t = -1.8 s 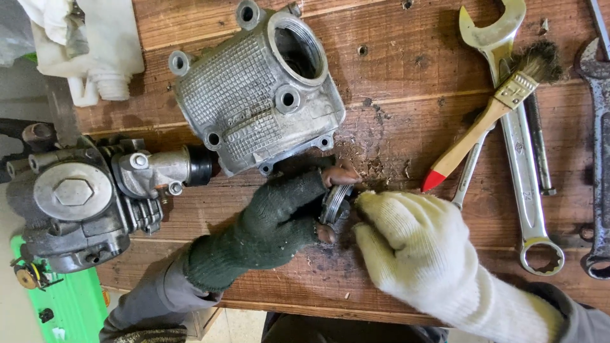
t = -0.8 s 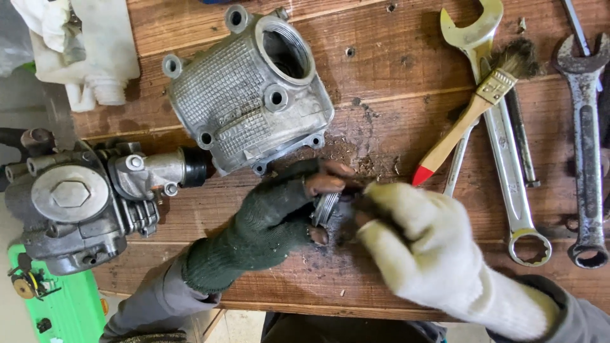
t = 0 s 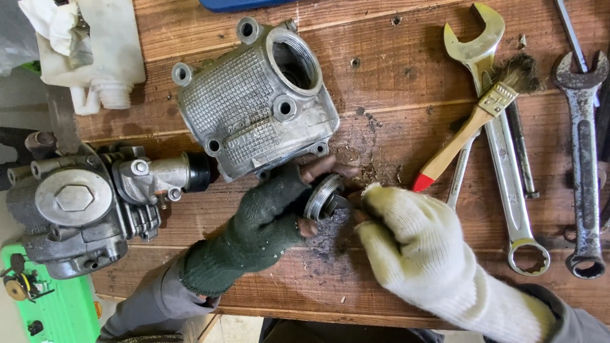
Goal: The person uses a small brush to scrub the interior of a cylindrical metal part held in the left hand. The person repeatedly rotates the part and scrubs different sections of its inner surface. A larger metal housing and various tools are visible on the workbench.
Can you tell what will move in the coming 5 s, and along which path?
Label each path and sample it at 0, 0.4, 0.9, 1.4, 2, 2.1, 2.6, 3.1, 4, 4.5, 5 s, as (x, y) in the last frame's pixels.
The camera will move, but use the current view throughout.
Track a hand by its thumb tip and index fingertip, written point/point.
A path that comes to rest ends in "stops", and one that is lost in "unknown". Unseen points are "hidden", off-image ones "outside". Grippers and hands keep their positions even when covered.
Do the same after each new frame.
small threaded metal cap: (324, 197) (327, 209) (329, 212) (330, 207) (328, 207) (327, 203) (328, 196) (327, 198) (331, 205) stops
left hand: (318, 227)/(332, 159) (325, 234)/(342, 183) (327, 229)/(340, 188) (328, 229)/(343, 181) (326, 228)/(345, 178) (329, 225)/(344, 176) (326, 221)/(339, 164) (318, 214)/(341, 167) (327, 218)/(346, 172) (326, 214)/(348, 173) (328, 219)/(352, 179)
right hand: (363, 221)/(363, 197) (356, 226)/(350, 211) (357, 220)/(357, 222) (363, 210)/(361, 214) (377, 221)/(372, 212) (370, 219)/(374, 201) (363, 214)/(369, 204) (363, 211)/(363, 194) (363, 206)/(361, 205) (367, 206)/(367, 204) (378, 206)/(362, 210)

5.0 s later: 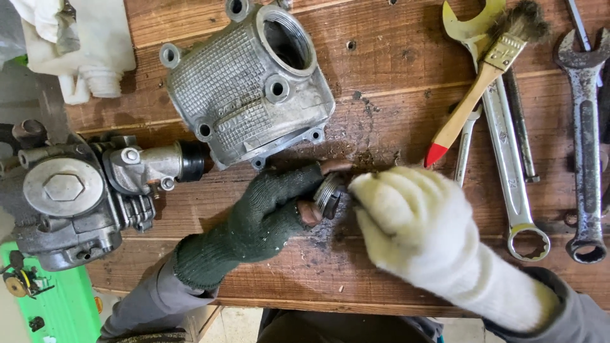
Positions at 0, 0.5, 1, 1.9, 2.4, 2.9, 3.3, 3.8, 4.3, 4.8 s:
small threaded metal cap: (329, 194) (329, 198) (327, 194) (322, 189) (326, 199) (330, 203) (323, 200) (325, 227) (324, 192) (326, 186)
small thin metal scraping tool: (345, 191) (352, 194) (344, 202) (339, 195) (352, 191) (365, 188) (375, 185) (374, 188) (368, 182) (352, 186)
left hand: (324, 206)/(348, 165) (321, 209)/(350, 169) (319, 207)/(350, 168) (308, 201)/(339, 163) (317, 211)/(347, 170) (324, 214)/(347, 175) (315, 231)/(336, 166) (312, 254)/(335, 181) (318, 224)/(337, 166) (329, 223)/(330, 146)
right hand: (375, 194)/(359, 197) (369, 199)/(370, 190) (364, 209)/(356, 205) (358, 209)/(356, 197) (349, 217)/(349, 199) (348, 227)/(344, 213) (400, 199)/(411, 169) (391, 196)/(390, 172) (388, 196)/(393, 175) (367, 201)/(367, 186)

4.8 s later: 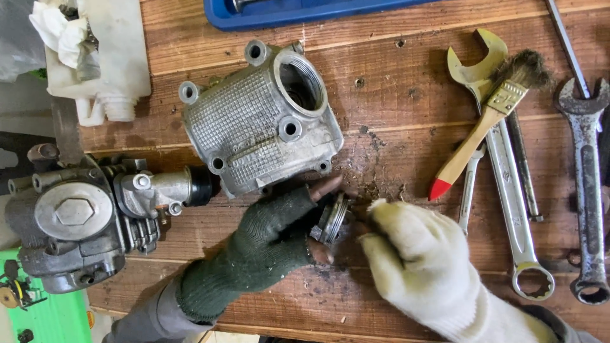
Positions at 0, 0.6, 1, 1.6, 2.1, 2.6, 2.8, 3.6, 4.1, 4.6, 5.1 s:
small thin metal scraping tool: (357, 217) (348, 225) (347, 217) (345, 219) (347, 231) (348, 232) (348, 232) (346, 233) (347, 234) (350, 229) (348, 229)
left hand: (335, 256)/(338, 179) (333, 248)/(345, 192) (325, 243)/(342, 188) (320, 238)/(340, 185) (335, 247)/(348, 194) (331, 250)/(345, 195) (333, 245)/(350, 196) (336, 247)/(349, 195) (333, 243)/(348, 197) (332, 244)/(345, 190) (330, 243)/(344, 189)
right hand: (372, 232)/(372, 218) (355, 233)/(360, 225) (359, 229)/(365, 207) (360, 227)/(364, 211) (358, 231)/(362, 226) (361, 231)/(370, 228) (362, 232)/(366, 214) (357, 234)/(361, 217) (359, 235)/(363, 214) (364, 225)/(370, 224) (359, 227)/(368, 221)

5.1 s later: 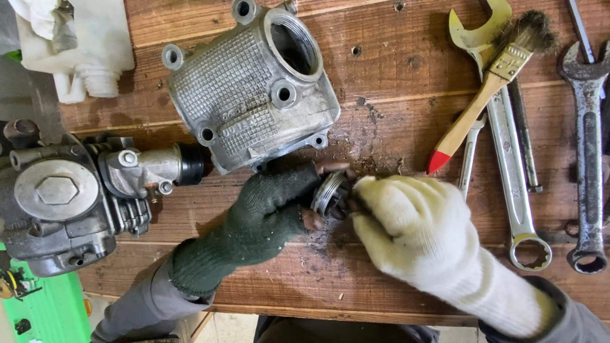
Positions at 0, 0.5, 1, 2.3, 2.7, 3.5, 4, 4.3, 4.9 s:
small threaded metal cap: (329, 194) (331, 193) (336, 254) (328, 201) (330, 203) (334, 208) (325, 190) (332, 194) (332, 196)
small thin metal scraping tool: (347, 205) (353, 190) (378, 177) (345, 196) (347, 207) (348, 214) (347, 205) (341, 207) (338, 215)
left hand: (329, 219)/(343, 165) (326, 212)/(347, 166) (305, 257)/(371, 211) (323, 193)/(348, 185) (336, 188)/(319, 230) (336, 199)/(322, 234) (311, 192)/(337, 157) (322, 209)/(348, 167) (324, 214)/(350, 168)
right hand: (359, 202)/(368, 196) (375, 192)/(373, 200) (401, 191)/(402, 178) (363, 212)/(366, 212) (359, 217)/(359, 208) (360, 223)/(362, 215) (365, 215)/(368, 206) (356, 220)/(356, 208) (354, 227)/(347, 216)

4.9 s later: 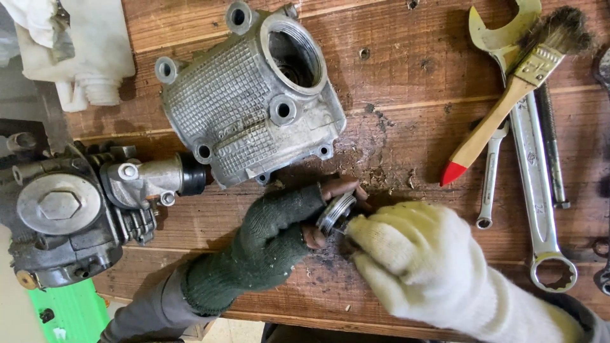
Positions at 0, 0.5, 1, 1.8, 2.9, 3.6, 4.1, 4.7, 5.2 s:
small threaded metal cap: (335, 214) (333, 212) (334, 208) (337, 213) (332, 215) (334, 232) (331, 208) (337, 212) (336, 216)
small thin metal scraping tool: (342, 232) (352, 214) (351, 209) (354, 217) (378, 220) (391, 194) (367, 205) (357, 212) (356, 213)
left hand: (326, 235)/(355, 183) (326, 232)/(350, 179) (319, 228)/(346, 178) (333, 230)/(351, 181) (317, 239)/(345, 174) (323, 268)/(342, 199) (326, 244)/(327, 165) (338, 245)/(349, 186) (344, 243)/(353, 188)
right hand: (359, 245)/(352, 233) (364, 230)/(366, 216) (369, 222)/(369, 214) (364, 233)/(368, 216) (396, 236)/(395, 218) (403, 219)/(417, 194) (381, 220)/(386, 203) (372, 229)/(374, 208) (374, 219)/(374, 217)

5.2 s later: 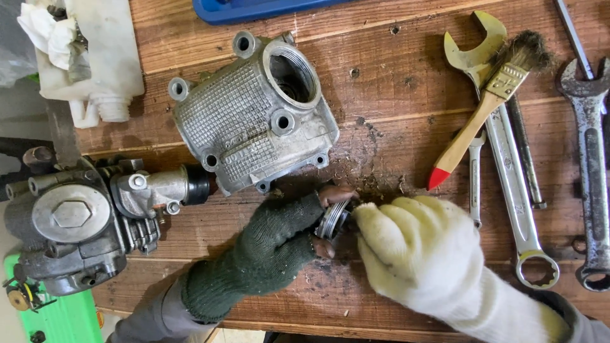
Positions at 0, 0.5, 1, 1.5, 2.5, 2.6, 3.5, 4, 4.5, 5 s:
small thin metal scraping tool: (351, 215) (349, 222) (350, 218) (350, 215) (349, 214) (347, 214) (357, 207) (363, 203) (350, 207) hidden
left hand: (340, 244)/(347, 192) (336, 241)/(343, 188) (335, 240)/(339, 184) (338, 244)/(339, 183) (342, 247)/(345, 190) (342, 249)/(345, 191) (339, 241)/(345, 196) (330, 240)/(334, 182) (338, 248)/(335, 183) (342, 247)/(345, 190)
right hand: (367, 221)/(367, 218) (364, 237)/(363, 217) (367, 229)/(371, 215) (371, 224)/(369, 214) (362, 226)/(362, 211) (362, 226)/(362, 209) (361, 221)/(361, 223) (382, 218)/(384, 210) (366, 222)/(366, 209) (364, 227)/(360, 230)

